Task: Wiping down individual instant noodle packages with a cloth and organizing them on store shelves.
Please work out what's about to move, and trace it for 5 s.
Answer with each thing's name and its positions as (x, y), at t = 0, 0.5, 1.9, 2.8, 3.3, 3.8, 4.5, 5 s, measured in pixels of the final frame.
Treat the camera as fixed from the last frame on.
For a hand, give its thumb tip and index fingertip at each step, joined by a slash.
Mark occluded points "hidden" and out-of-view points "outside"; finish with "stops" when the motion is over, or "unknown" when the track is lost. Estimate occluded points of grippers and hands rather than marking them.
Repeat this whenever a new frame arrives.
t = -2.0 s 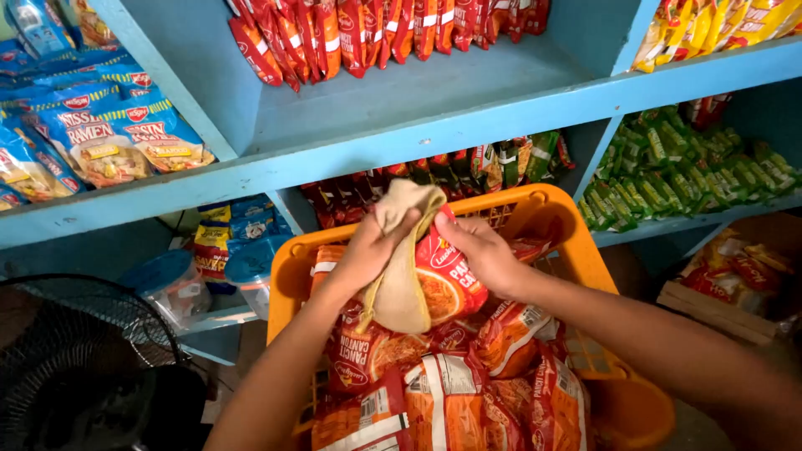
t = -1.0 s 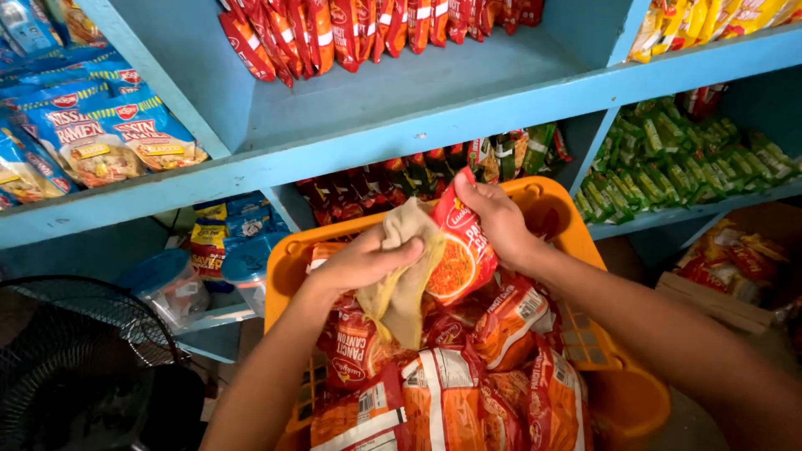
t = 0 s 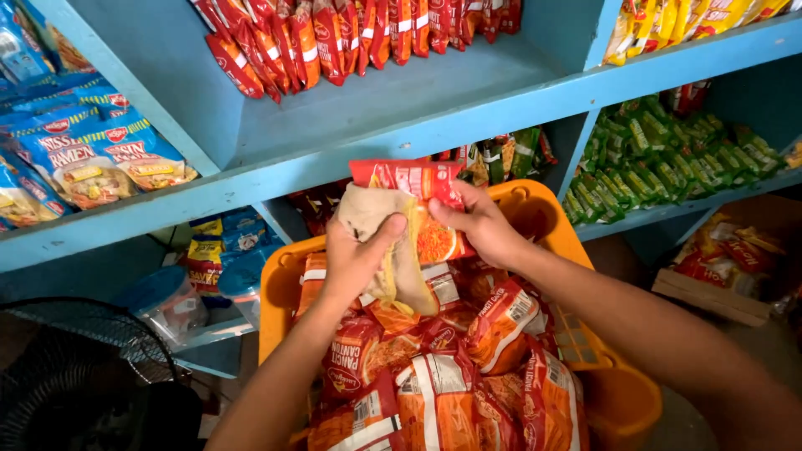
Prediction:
beige cloth with yellow trim: (391, 251) (388, 247) (400, 254) (406, 260) (382, 250) (406, 262) (388, 253) (409, 260)
red-orange Pancit Canton noodle packet: (420, 210) (423, 212) (424, 185) (438, 170) (420, 196) (426, 183) (412, 211) (418, 196)
left hand: (397, 217)/(393, 203) (378, 210)/(376, 202) (416, 232)/(408, 212) (421, 239)/(417, 217) (389, 220)/(385, 200) (418, 237)/(412, 215) (380, 210)/(377, 197) (409, 232)/(408, 214)
right hand: (434, 202)/(420, 186) (444, 191)/(427, 190) (465, 168)/(442, 171) (448, 189)/(447, 165) (433, 212)/(428, 191) (438, 206)/(434, 182) (422, 237)/(414, 204) (438, 219)/(430, 196)

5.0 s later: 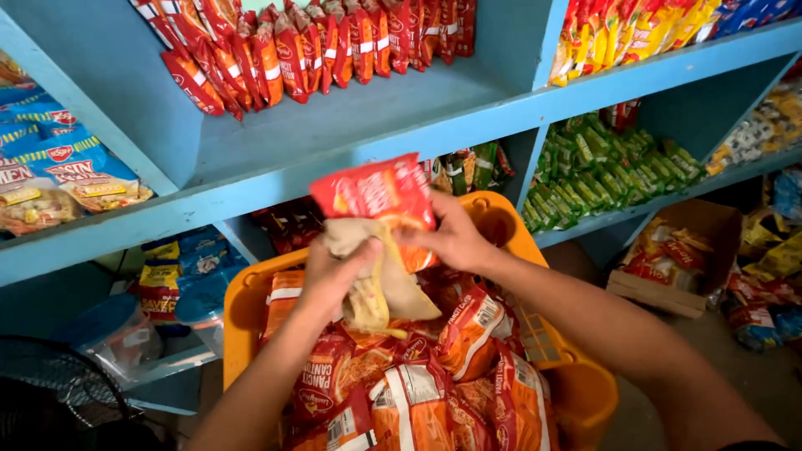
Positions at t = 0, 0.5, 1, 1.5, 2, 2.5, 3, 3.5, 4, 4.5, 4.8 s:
beige cloth with yellow trim: (376, 273) (382, 281) (344, 267) (387, 285) (344, 272) (383, 283) (346, 273) (315, 246) (372, 260) (346, 264) (368, 270)
red-orange Pancit Canton noodle packet: (382, 210) (385, 203) (372, 238) (398, 192) (373, 245) (394, 206) (368, 235) (372, 185) (397, 261) (385, 253) (394, 260)
left hand: (375, 245)/(373, 228) (386, 251)/(386, 238) (325, 225)/(328, 214) (392, 261)/(393, 246) (319, 219)/(330, 217) (385, 246)/(386, 238) (326, 221)/(325, 212) (266, 208)/(268, 206) (439, 301)/(384, 254) (373, 268)/(341, 237) (387, 266)/(360, 244)
right hand: (402, 231)/(393, 209) (404, 230)/(395, 205) (385, 272)/(376, 239) (409, 213)/(405, 187) (379, 279)/(370, 248) (410, 218)/(403, 198) (379, 246)/(369, 232) (412, 199)/(414, 175) (383, 299)/(383, 250) (390, 276)/(394, 227) (384, 280)/(385, 241)

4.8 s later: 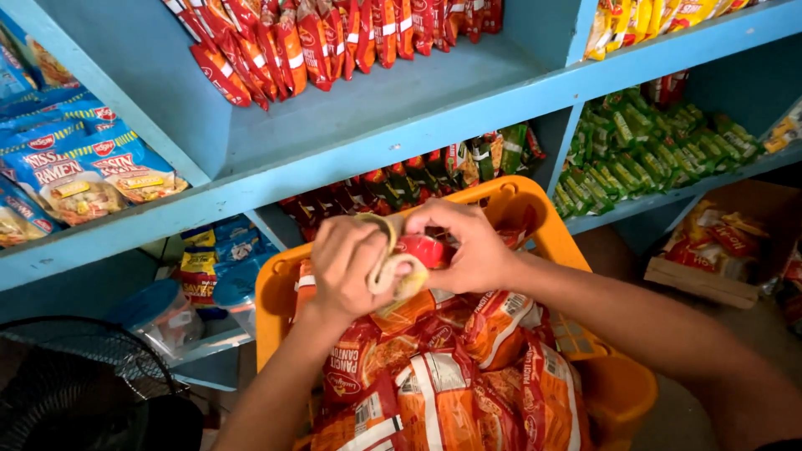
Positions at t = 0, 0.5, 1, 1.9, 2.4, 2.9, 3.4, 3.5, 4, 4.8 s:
beige cloth with yellow trim: (391, 263) (383, 260) (380, 262) (390, 266) (385, 267) (397, 263) (416, 267) (415, 267) (387, 262) (406, 255)
red-orange Pancit Canton noodle packet: (419, 252) (415, 239) (409, 224) (420, 228) (428, 225) (426, 238) (429, 231) (430, 230) (430, 222) (437, 230)
left hand: (412, 258)/(383, 235) (410, 259)/(379, 221) (396, 239)/(371, 229) (396, 239)/(387, 225) (397, 238)/(381, 227) (358, 214)/(365, 209) (411, 250)/(403, 225) (411, 252)/(402, 225) (383, 226)/(368, 215) (433, 261)/(406, 215)
right hand: (408, 274)/(409, 232) (421, 257)/(417, 222) (414, 244)/(404, 210) (414, 227)/(410, 216) (436, 204)/(438, 195) (411, 252)/(406, 234) (421, 237)/(418, 226) (425, 237)/(420, 227) (447, 193)/(452, 187) (431, 228)/(432, 219)

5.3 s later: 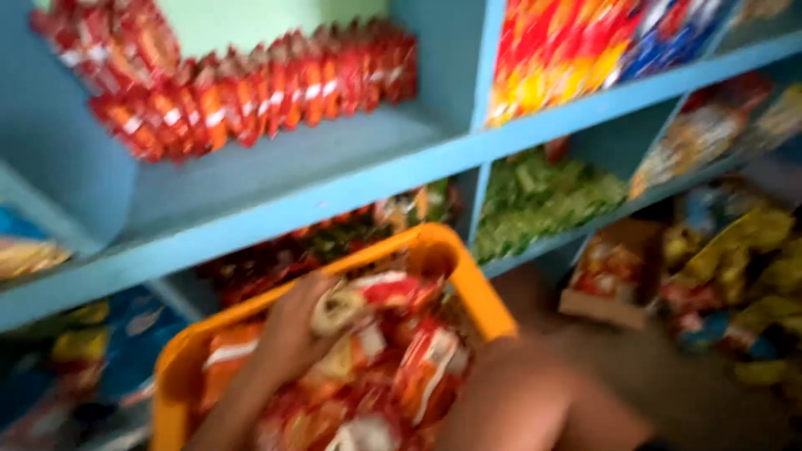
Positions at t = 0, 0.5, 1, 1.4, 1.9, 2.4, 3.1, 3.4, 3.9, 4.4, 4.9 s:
beige cloth with yellow trim: (338, 323) (349, 322) (325, 318) (304, 315) (367, 295) (370, 302) (348, 281) (337, 281) (357, 271) (342, 278) (361, 293)
red-orange Pancit Canton noodle packet: (388, 294) (400, 297) (391, 281) (348, 299) (359, 254) (347, 266) (362, 270) (355, 264) (375, 253) (367, 264) (347, 271)
left hand: (351, 325)/(340, 290) (357, 324)/(346, 284) (328, 319)/(322, 282) (321, 303)/(305, 278) (391, 342)/(382, 273) (389, 350)/(391, 288) (373, 308)/(343, 255) (364, 305)/(330, 260) (380, 312)/(357, 253) (370, 311)/(329, 247) (375, 313)/(377, 272)
right hand: (351, 357)/(334, 322) (316, 326)/(301, 282) (305, 328)/(297, 271) (341, 288)/(337, 297) (390, 239)/(359, 261) (386, 239)/(368, 262) (390, 239)/(364, 256) (385, 247)/(355, 266) (417, 224)/(371, 236) (401, 233)/(373, 247) (390, 244)/(373, 264)

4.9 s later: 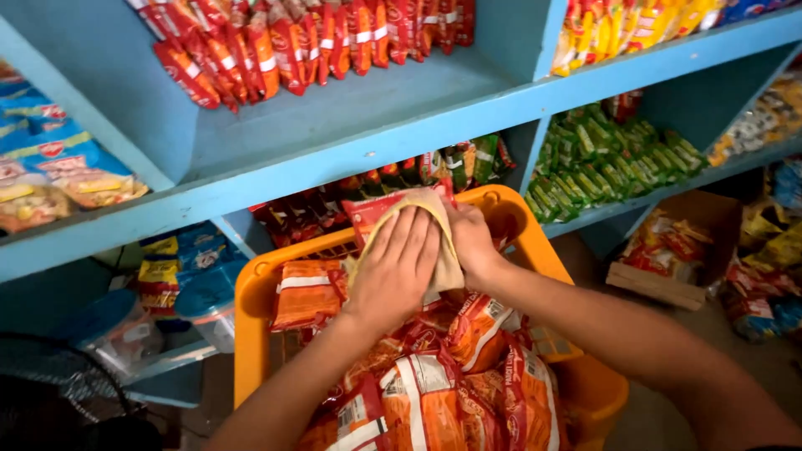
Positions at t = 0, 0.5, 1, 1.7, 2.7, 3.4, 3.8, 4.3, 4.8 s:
beige cloth with yellow trim: (414, 241) (412, 243) (414, 269) (415, 244) (419, 245) (413, 266) (401, 250) (347, 236) (342, 243)
red-orange Pancit Canton noodle packet: (399, 219) (413, 216) (417, 217) (406, 219) (426, 212) (424, 216) (426, 218) (377, 198) (410, 238)
left hand: (426, 262)/(432, 220) (418, 258)/(430, 229) (434, 279)/(437, 266) (427, 265)/(439, 236) (417, 264)/(429, 230) (437, 279)/(442, 272) (411, 259)/(417, 245) (352, 224)/(333, 194) (334, 210)/(332, 202)
right hand: (443, 193)/(425, 214) (457, 182)/(436, 206) (463, 180)/(436, 197) (450, 192)/(430, 210) (463, 177)/(445, 210) (466, 174)/(442, 195) (456, 180)/(436, 195) (430, 200)/(412, 208) (453, 184)/(439, 196)

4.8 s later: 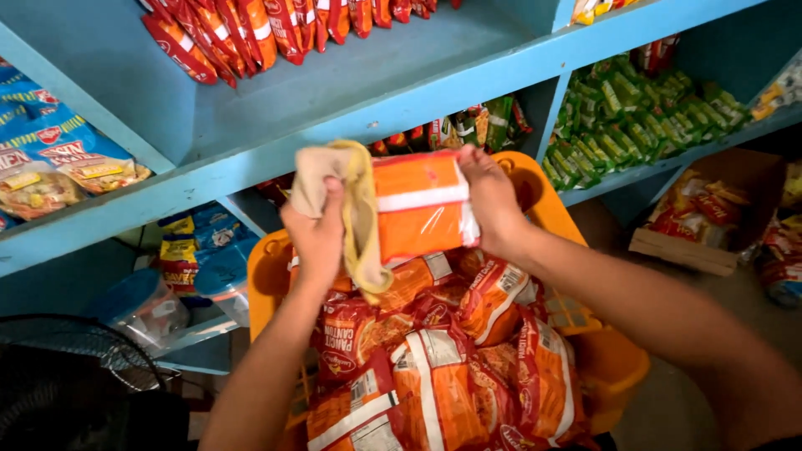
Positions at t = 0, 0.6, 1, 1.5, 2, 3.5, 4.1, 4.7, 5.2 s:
beige cloth with yellow trim: (346, 213) (462, 229) (390, 186) (441, 215) (430, 218) (453, 254) (453, 251) (418, 240) (434, 252)
red-orange Pancit Canton noodle packet: (416, 205) (434, 186) (438, 204) (453, 187) (448, 187) (429, 198) (439, 195) (432, 202) (427, 204)
left hand: (335, 179)/(333, 171) (499, 299)/(474, 215) (401, 214)/(373, 169) (465, 270)/(458, 217) (458, 252)/(448, 210) (460, 260)/(440, 221) (456, 255)/(442, 218) (405, 229)/(409, 211) (433, 248)/(429, 220)
right hand: (461, 146)/(447, 159) (484, 132)/(465, 171) (490, 130)/(461, 161) (483, 137)/(469, 174) (464, 151)/(455, 189) (470, 158)/(467, 190) (475, 164)/(476, 192) (471, 160)/(471, 191) (466, 161)/(464, 194)

